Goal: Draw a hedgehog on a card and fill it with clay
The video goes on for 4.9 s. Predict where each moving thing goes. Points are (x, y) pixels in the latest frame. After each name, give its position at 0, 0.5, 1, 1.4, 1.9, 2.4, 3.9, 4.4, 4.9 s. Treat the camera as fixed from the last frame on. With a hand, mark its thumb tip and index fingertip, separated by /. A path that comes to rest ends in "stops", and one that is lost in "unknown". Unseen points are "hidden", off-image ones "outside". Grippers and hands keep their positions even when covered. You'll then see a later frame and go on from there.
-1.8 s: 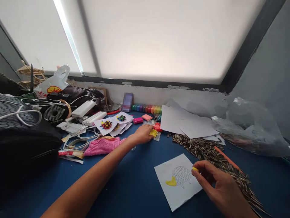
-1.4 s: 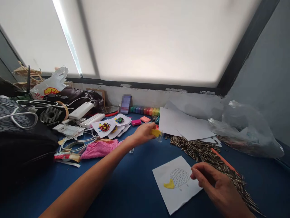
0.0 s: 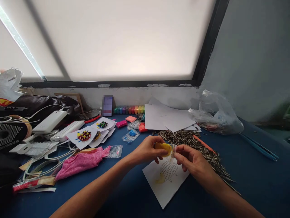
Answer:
bag of yellow clay: (166, 148) (166, 150) (167, 150) (169, 151) (168, 151) (169, 152) (173, 145) (174, 149) (172, 152)
left hand: (169, 153)/(166, 150) (170, 153)/(164, 151) (171, 154)/(171, 153) (172, 156)/(172, 155) (171, 155)/(171, 154) (173, 157)/(173, 157) (172, 157)/(171, 161) (169, 154)/(167, 157) (177, 169)/(180, 141)
right hand: (172, 153)/(171, 154) (173, 154)/(171, 155) (174, 154)/(173, 157) (174, 155)/(174, 159) (173, 158)/(172, 160) (174, 159)/(174, 162) (174, 157)/(172, 160) (175, 155)/(178, 162) (179, 152)/(182, 159)

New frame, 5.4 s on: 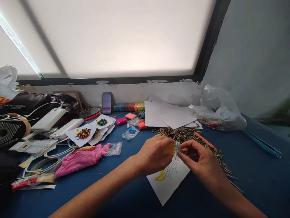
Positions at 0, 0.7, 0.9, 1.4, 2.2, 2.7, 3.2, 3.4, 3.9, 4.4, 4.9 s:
bag of yellow clay: (171, 148) (172, 149) (173, 149) (167, 147) (152, 143) (136, 136) stops
small piece of yellow clay: (184, 150) (178, 150) (177, 152) hidden hidden hidden hidden hidden hidden hidden hidden
white card with hedgehog sketch: (166, 174) (166, 174) (166, 174) (166, 174) (166, 173) (166, 168) (164, 169) (163, 170) (168, 166) stops
left hand: (170, 154)/(175, 145) (171, 155)/(174, 143) (175, 156)/(176, 146) (175, 151)/(176, 143) (156, 143)/(159, 140) (154, 155)/(151, 154) (154, 157)/(155, 155) (154, 156)/(155, 156) (160, 152)/(161, 153) stops
right hand: (177, 152)/(179, 151) (179, 151)/(178, 149) (179, 150)/(178, 152) (177, 156)/(168, 148) (180, 155)/(176, 150) (183, 157)/(182, 157) (182, 157)/(177, 162) (176, 166)/(169, 167) (173, 169)/(169, 175) (173, 178)/(165, 171) (170, 180)/(163, 170)

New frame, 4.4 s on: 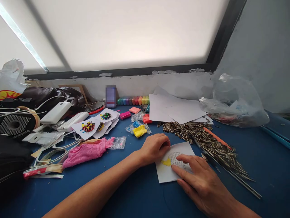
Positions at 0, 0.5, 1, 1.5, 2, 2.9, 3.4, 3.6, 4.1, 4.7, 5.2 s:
left hand: (167, 147)/(168, 148) (166, 146)/(168, 147) (166, 145)/(170, 147) (163, 173)/(172, 149) (162, 171)/(174, 150) (162, 171)/(174, 150) (162, 171)/(174, 150) (163, 172)/(174, 150) (164, 170)/(173, 150) (162, 169)/(172, 149) (164, 143)/(166, 143)
right hand: (180, 176)/(172, 169) (177, 178)/(169, 167) (177, 174)/(169, 170) (178, 174)/(170, 170) (176, 176)/(167, 168) (171, 174)/(163, 161) (172, 173)/(161, 163) (174, 172)/(166, 160) (173, 174)/(164, 163) (173, 172)/(166, 153) (201, 149)/(197, 153)

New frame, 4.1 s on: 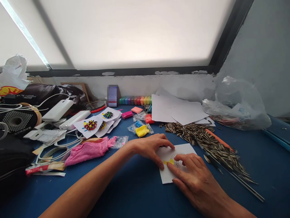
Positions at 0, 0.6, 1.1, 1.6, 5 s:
bag of blue clay: (137, 125) (137, 125) (137, 125) (137, 125) (148, 136)
left hand: (167, 171)/(176, 151) (165, 170)/(175, 150) (167, 144)/(168, 144) (167, 142)/(168, 144) (153, 126)/(153, 127)
right hand: (176, 175)/(167, 164) (176, 173)/(169, 153) (204, 151)/(201, 155) (206, 156)/(198, 149) unknown

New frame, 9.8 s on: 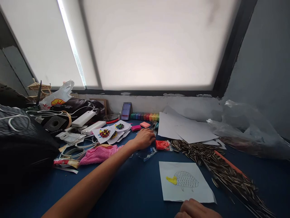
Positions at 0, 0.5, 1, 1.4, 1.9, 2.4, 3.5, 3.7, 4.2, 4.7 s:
bag of black clay: (155, 127) (155, 126) (163, 129) (183, 146) (193, 158) (196, 159) (191, 157) (188, 155) (186, 152) (184, 152)
left hand: (155, 139)/(155, 141) (152, 129)/(155, 129) (163, 125)/(160, 122) (191, 143)/(184, 143) (194, 161)/(196, 162) (196, 163)/(197, 159) (189, 161)/(193, 154) (191, 168)/(193, 156) (185, 155)/(191, 149) (183, 152)/(189, 149)

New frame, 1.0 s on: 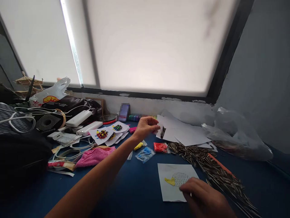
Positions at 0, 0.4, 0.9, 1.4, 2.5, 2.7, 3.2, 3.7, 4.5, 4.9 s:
bag of black clay: (161, 131) (181, 148) (190, 160) (193, 160) (188, 158) (185, 157) (183, 154) stops
left hand: (163, 128)/(160, 125) (189, 145)/(183, 145) (191, 162)/(193, 163) (193, 164)/(194, 160) (186, 163)/(189, 156) (188, 169)/(190, 158) (183, 157)/(188, 151) (180, 154)/(186, 151) (179, 159)/(189, 152) (183, 164)/(190, 153)
right hand: (185, 190)/(180, 194) (184, 153)/(184, 159) (186, 163)/(186, 168) (191, 162)/(191, 167) (192, 156)/(193, 163) (191, 157)/(199, 166) (191, 156)/(189, 161) (195, 155)/(187, 157) (196, 155)/(188, 163) (190, 160)/(186, 158)

